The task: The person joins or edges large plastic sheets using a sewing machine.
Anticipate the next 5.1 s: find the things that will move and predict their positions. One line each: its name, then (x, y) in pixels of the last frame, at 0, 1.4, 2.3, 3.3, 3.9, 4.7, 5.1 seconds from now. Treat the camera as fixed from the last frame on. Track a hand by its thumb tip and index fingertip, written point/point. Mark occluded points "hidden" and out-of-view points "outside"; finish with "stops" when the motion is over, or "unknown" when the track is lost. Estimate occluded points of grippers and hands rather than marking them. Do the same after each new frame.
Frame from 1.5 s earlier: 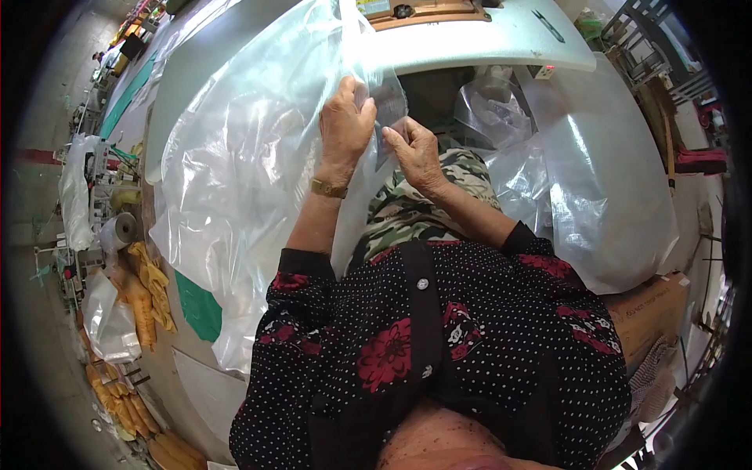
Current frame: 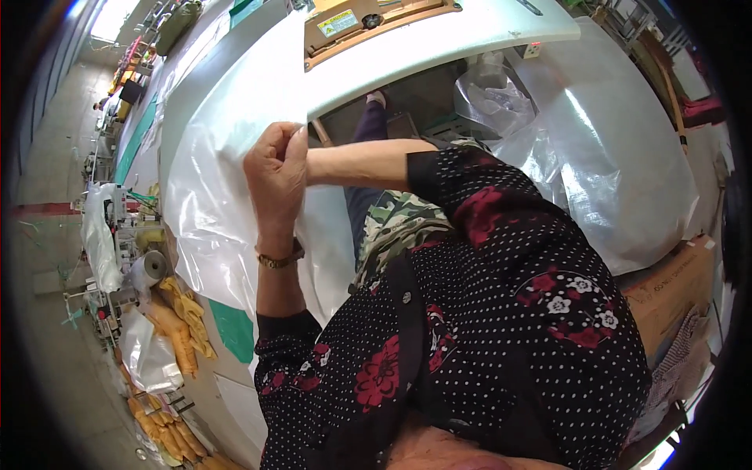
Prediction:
large clear plastic sheet with sewn edge: (235, 170) (258, 228) (245, 205) (251, 193) (254, 143) (246, 160) (242, 202)
left hand: (306, 129)/(309, 131) (340, 143)/(317, 131) (308, 147)/(303, 137) (347, 134)/(347, 119) (355, 116)/(354, 103) (328, 96)/(304, 81) (316, 199)/(306, 186)
right hand: (248, 188)/(253, 181) (328, 98)/(312, 103) (316, 68)/(315, 54) (307, 36)/(305, 24) (319, 33)/(307, 24) (334, 31)/(323, 23) (337, 174)/(321, 169)

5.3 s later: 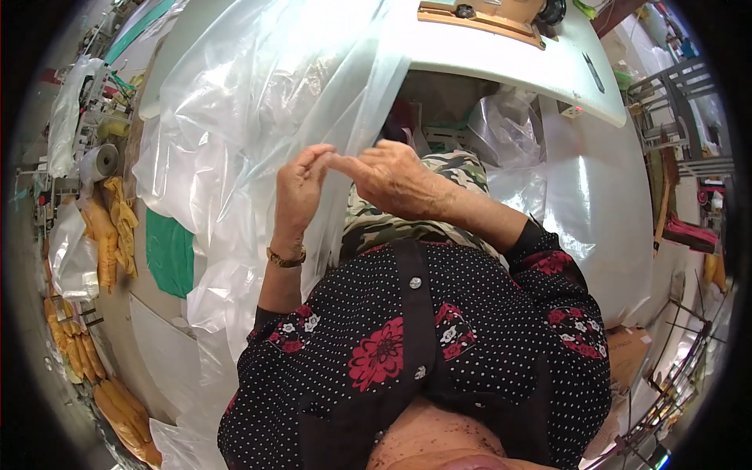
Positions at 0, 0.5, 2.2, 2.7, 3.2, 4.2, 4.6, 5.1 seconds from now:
large clear plastic sheet with sewn edge: (241, 129) (239, 152) (306, 38) (252, 131) (246, 155) (245, 181) (249, 153) (248, 96)
left hand: (330, 156)/(329, 146) (386, 149)/(365, 142) (426, 127)/(432, 123) (363, 148)/(363, 144) (362, 155)/(363, 131) (357, 136)/(359, 117) (362, 138)/(363, 111) (356, 132)/(364, 112)
right hand: (360, 175)/(341, 163) (372, 208)/(363, 196) (214, 27)/(212, 29) (395, 103)/(393, 97) (383, 108)/(370, 99) (381, 110)/(379, 104) (373, 109)/(381, 91) (387, 69)/(400, 45)

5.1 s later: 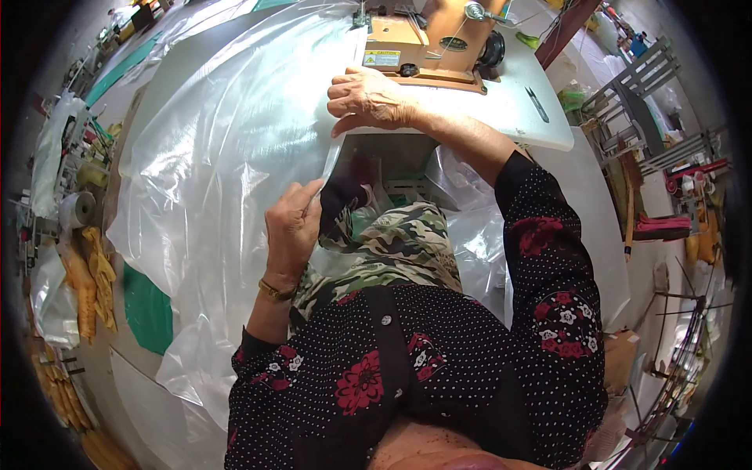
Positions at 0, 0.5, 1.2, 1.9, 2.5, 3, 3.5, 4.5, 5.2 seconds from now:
large clear plastic sheet with sewn edge: (217, 170) (242, 150) (241, 121) (244, 186) (234, 216) (230, 221) (233, 229) (234, 234) (216, 168)
left hand: (314, 201)/(319, 182) (345, 200)/(353, 189) (356, 92)/(352, 94) (351, 209)/(336, 186) (358, 216)/(342, 195) (349, 198)/(330, 185) (342, 191)/(340, 201) (328, 178)/(335, 184) (350, 150)/(343, 149)
right hand: (339, 139)/(348, 115) (345, 73)/(351, 55) (353, 70)/(352, 60) (404, 133)/(388, 132) (374, 187)/(382, 187) (333, 221)/(328, 223) (374, 198)/(395, 194) (340, 201)/(338, 194) (253, 170)/(249, 140)

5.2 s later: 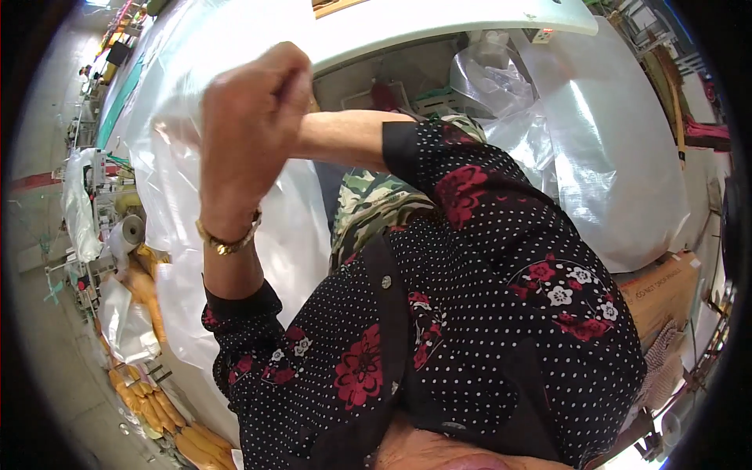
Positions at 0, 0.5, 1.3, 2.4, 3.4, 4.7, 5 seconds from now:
large clear plastic sheet with sewn edge: (194, 153) (234, 187) (233, 215) (223, 191) (230, 116) (213, 143) (208, 149)
left hand: (298, 80)/(292, 82) (316, 124)/(315, 128) (338, 128)/(325, 123) (301, 123)/(293, 105) (346, 112)/(344, 111) (319, 25)/(318, 19) (310, 7)/(308, 5)
right hand: (243, 136)/(232, 111) (340, 140)/(340, 135) (343, 111)/(333, 107) (301, 92)/(300, 80) (311, 14)/(306, 1) outside outside

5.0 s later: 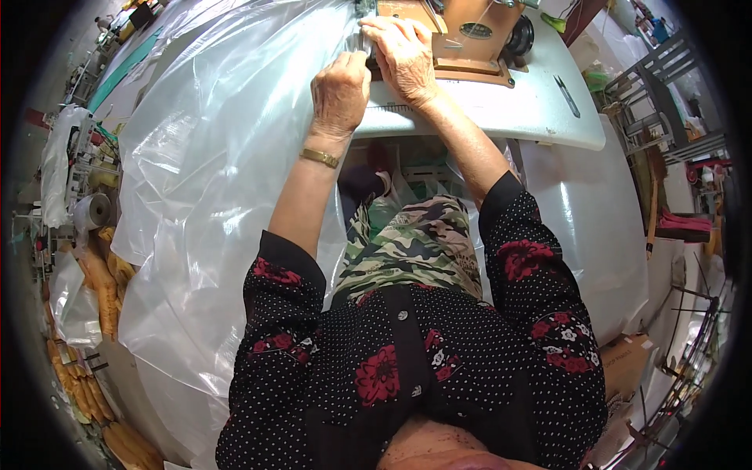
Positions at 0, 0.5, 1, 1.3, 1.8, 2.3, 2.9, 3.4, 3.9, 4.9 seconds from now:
large clear plastic sheet with sewn edge: (217, 182) (205, 179) (212, 166) (220, 158) (209, 167) (213, 160) (200, 173) (204, 171) (207, 189) (202, 196)
small black thread snips: (566, 95) (566, 95) (566, 95) (566, 95) (566, 95) (566, 95) (562, 86) (518, 99) (365, 8) (532, 79)
left hand: (364, 66)/(362, 64) (355, 43)/(354, 42) (350, 44)/(350, 47) (351, 42)/(352, 45) (366, 49)/(362, 27) (351, 40)/(359, 24) (340, 20)/(351, 11) (321, 19)/(324, 12) (295, 39)/(296, 24) (303, 46)/(304, 35)
right hand: (377, 42)/(365, 29) (395, 41)/(387, 18) (373, 57)/(381, 51) (352, 66)/(356, 81) (352, 91)/(360, 90) (505, 92)/(510, 90) (564, 94)/(567, 94) (525, 109)/(529, 100) (373, 39)/(370, 22) (528, 81)/(539, 71)

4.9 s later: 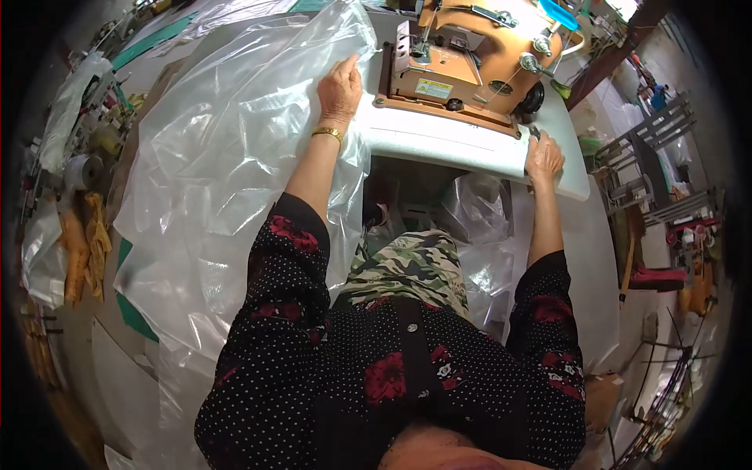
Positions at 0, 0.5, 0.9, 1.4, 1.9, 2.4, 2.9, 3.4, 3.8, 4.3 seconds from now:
large clear plastic sheet with sewn edge: (229, 176) (253, 232) (256, 250) (223, 256) (189, 390) outside outside stops
small black thread snips: (535, 133) (526, 150) (526, 150) (526, 150) (526, 150) (526, 150) hidden hidden hidden hidden
long flat translucent plastic sheet: hidden hidden (204, 393) (204, 393) (204, 393) (204, 393) (204, 393) (198, 324) (203, 331) (210, 329)
left hand: (352, 67)/(355, 57) (312, 211)/(330, 185) (179, 368)/(175, 364) (258, 285)/(255, 284) (217, 372)/(216, 362) outside (215, 295)/(215, 297) (251, 247)/(252, 250) (237, 277)/(237, 276) (276, 415)/(281, 415)
right hand: (530, 134)/(540, 127) (304, 81)/(315, 41) (288, 91)/(307, 56) (297, 248)/(281, 231) (282, 155)/(273, 152) (319, 106)/(317, 97) (317, 117)/(310, 105) (336, 113)/(325, 93) (341, 135)/(320, 94) (354, 122)/(324, 91)

